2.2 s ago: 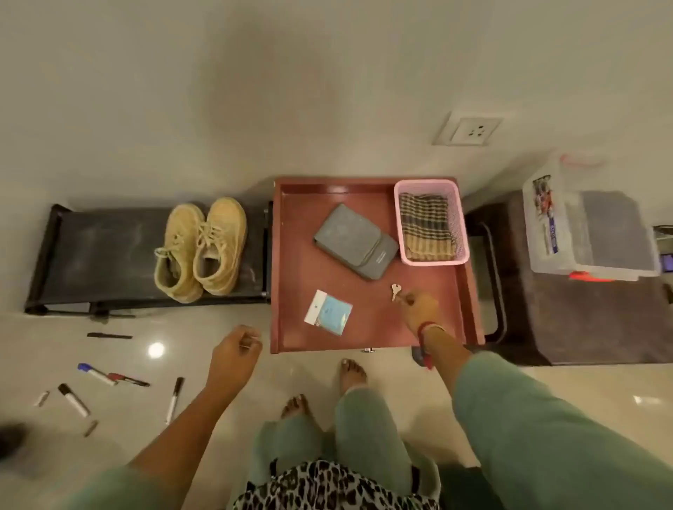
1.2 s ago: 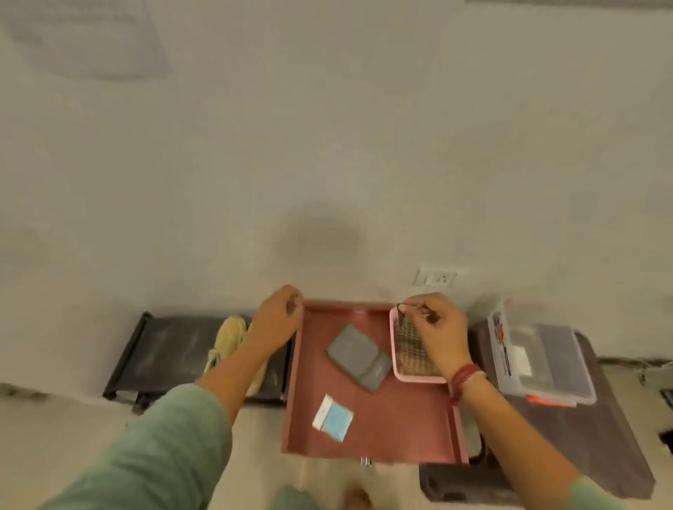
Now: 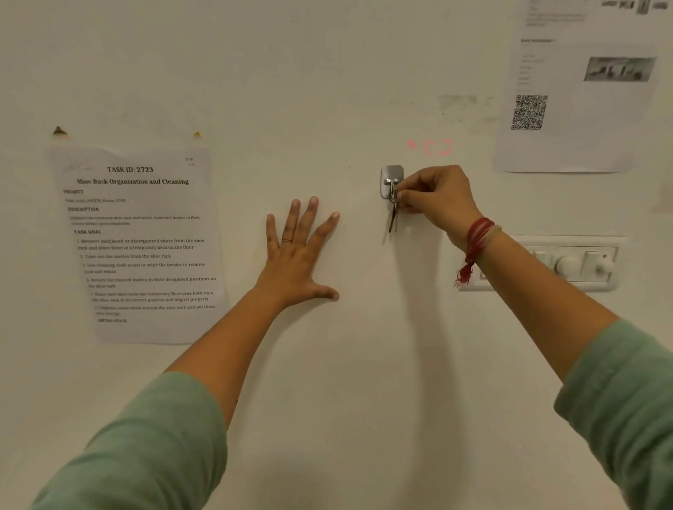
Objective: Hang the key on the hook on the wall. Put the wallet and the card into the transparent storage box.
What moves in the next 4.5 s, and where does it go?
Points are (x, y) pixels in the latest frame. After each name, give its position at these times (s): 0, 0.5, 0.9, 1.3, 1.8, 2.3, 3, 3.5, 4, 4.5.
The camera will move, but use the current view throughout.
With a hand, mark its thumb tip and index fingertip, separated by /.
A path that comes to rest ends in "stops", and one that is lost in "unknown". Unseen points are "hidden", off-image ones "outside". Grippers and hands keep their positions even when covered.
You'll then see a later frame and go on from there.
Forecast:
left hand: (339, 299)/(331, 212) (336, 284)/(328, 219) outside/(334, 508) outside outside outside outside outside outside outside
right hand: (401, 196)/(397, 190) (432, 224)/(428, 218) outside outside outside outside outside outside outside outside

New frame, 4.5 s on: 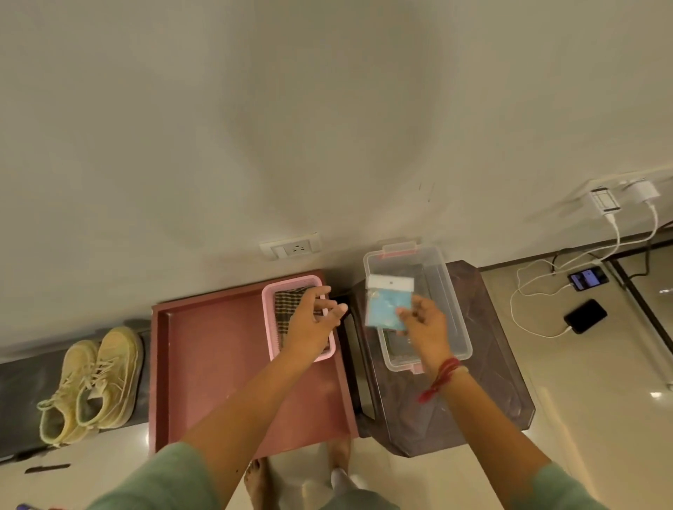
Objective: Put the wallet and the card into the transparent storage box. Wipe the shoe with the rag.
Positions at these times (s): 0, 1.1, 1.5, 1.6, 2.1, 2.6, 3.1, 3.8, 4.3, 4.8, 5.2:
blue card in a white-topped packet: (388, 303) (403, 291) (403, 291) (403, 291) hidden hidden hidden hidden hidden hidden hidden
checkered rag: (290, 313) (290, 313) (290, 313) (296, 314) (191, 364) (216, 423) (248, 452) (237, 473) outside (178, 480) outside
yellow sneaker: (110, 379) (110, 379) (110, 379) (110, 379) (110, 379) (115, 378) (56, 475) (188, 465) (194, 457) (167, 465) (170, 462)
left hand: (342, 305)/(332, 291) (181, 396)/(173, 378) (182, 381)/(181, 365) (180, 381)/(181, 363) (114, 448)/(91, 410) (111, 442)/(81, 420) outside outside/(155, 503) outside/(152, 491) outside outside/(120, 505)
right hand: (396, 311)/(401, 302) (277, 352)/(276, 349) (281, 323)/(281, 298) (287, 318)/(279, 300) (208, 374)/(202, 355) (204, 439)/(199, 417) (246, 448)/(226, 426) (263, 467)/(249, 453) outside/(158, 506) (190, 457)/(179, 453) (161, 504)/(144, 494)

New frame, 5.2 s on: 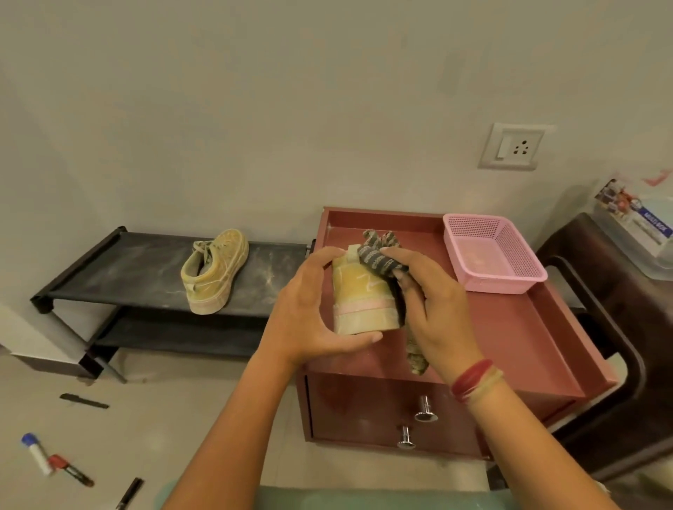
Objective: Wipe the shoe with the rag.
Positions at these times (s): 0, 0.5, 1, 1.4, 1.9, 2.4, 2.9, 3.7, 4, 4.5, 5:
checkered rag: (389, 269) (383, 268) (380, 276) (361, 277) (345, 285) (344, 289) (332, 287) (345, 295) (346, 299) (346, 300) (347, 312)
yellow sneaker: (364, 292) (359, 295) (350, 289) (347, 295) (330, 307) (322, 309) (322, 308) (320, 309) (316, 310) (320, 308) (324, 307)
left hand: (380, 333)/(347, 253) (378, 321)/(354, 247) (365, 331)/(335, 243) (359, 343)/(333, 249) (332, 351)/(316, 260) (316, 353)/(306, 272) (318, 350)/(307, 272) (308, 355)/(299, 276) (305, 356)/(296, 277) (307, 357)/(297, 274) (321, 352)/(302, 271)
right hand: (403, 269)/(383, 248) (384, 294)/(359, 270) (369, 278)/(359, 250) (357, 275)/(340, 255) (346, 290)/(332, 277) (343, 310)/(323, 295) (329, 296)/(311, 280) (340, 291)/(326, 266) (337, 311)/(314, 279) (330, 302)/(315, 275) (349, 328)/(319, 302)

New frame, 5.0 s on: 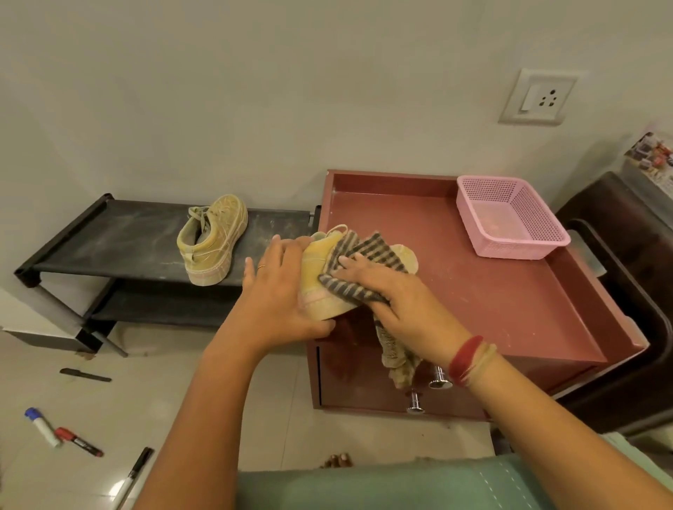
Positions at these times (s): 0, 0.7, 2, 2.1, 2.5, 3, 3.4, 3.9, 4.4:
checkered rag: (368, 279) (408, 294) (393, 276) (400, 281) (381, 267) (413, 298) (406, 294) (398, 296) (415, 293)
yellow sneaker: (336, 274) (347, 276) (348, 276) (351, 277) (350, 275) (361, 277) (354, 276) (348, 270) (356, 274)
left hand: (339, 322)/(315, 235) (326, 326)/(329, 238) (327, 324)/(339, 240) (327, 325)/(341, 243) (320, 322)/(326, 238) (327, 316)/(347, 247) (328, 317)/(338, 243) (324, 315)/(337, 234) (323, 311)/(341, 241)
right hand: (368, 296)/(335, 268) (407, 283)/(382, 254) (395, 273)/(370, 245) (391, 262)/(373, 237) (376, 285)/(344, 258) (390, 261)/(375, 247) (385, 269)/(367, 247) (408, 292)/(376, 264) (408, 293)/(384, 269)

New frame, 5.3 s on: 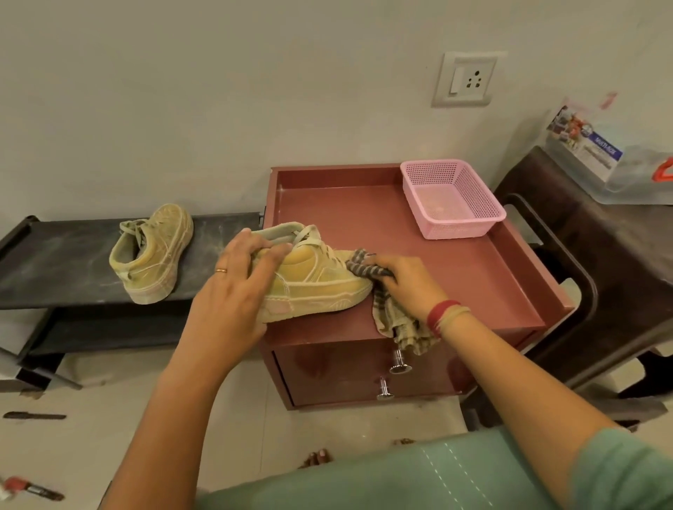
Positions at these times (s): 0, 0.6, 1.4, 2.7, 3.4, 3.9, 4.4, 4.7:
checkered rag: (388, 298) (366, 282) (385, 277) (380, 293) (388, 281) (366, 270) (324, 259) (374, 263)
left hand: (269, 316)/(284, 252) (265, 304)/(280, 233) (285, 308)/(288, 268) (288, 266)/(293, 251) (288, 265)/(294, 247) (288, 268)/(297, 240) (289, 270)/(284, 230) (288, 265)/(281, 225)
right hand: (379, 276)/(359, 262) (378, 297)/(346, 286) (374, 258)/(363, 243) (380, 287)/(354, 267) (393, 272)/(368, 256) (350, 279)/(325, 258) (334, 275)/(293, 238) (376, 293)/(348, 259)

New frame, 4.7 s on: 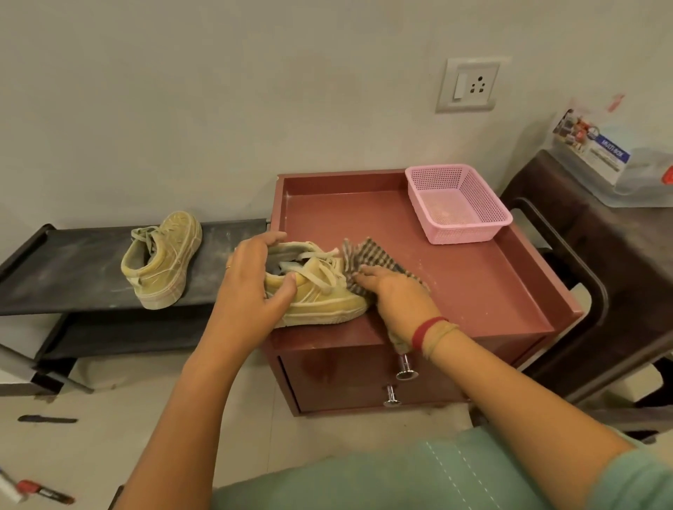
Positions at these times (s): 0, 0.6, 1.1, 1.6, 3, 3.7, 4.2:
checkered rag: (379, 268) (338, 264) (368, 253) (355, 271) (411, 290) (424, 297) (400, 289)
left hand: (292, 270)/(286, 231) (294, 275)/(285, 234) (286, 265)/(285, 235) (284, 266)/(283, 245) (307, 293)/(297, 242) (309, 268)/(293, 241) (294, 260)/(294, 245)
right hand: (381, 298)/(353, 264) (345, 282)/(312, 246) (379, 251)/(363, 215) (355, 303)/(324, 260) (391, 303)/(363, 275) (396, 298)/(379, 270) (381, 278)/(363, 254)

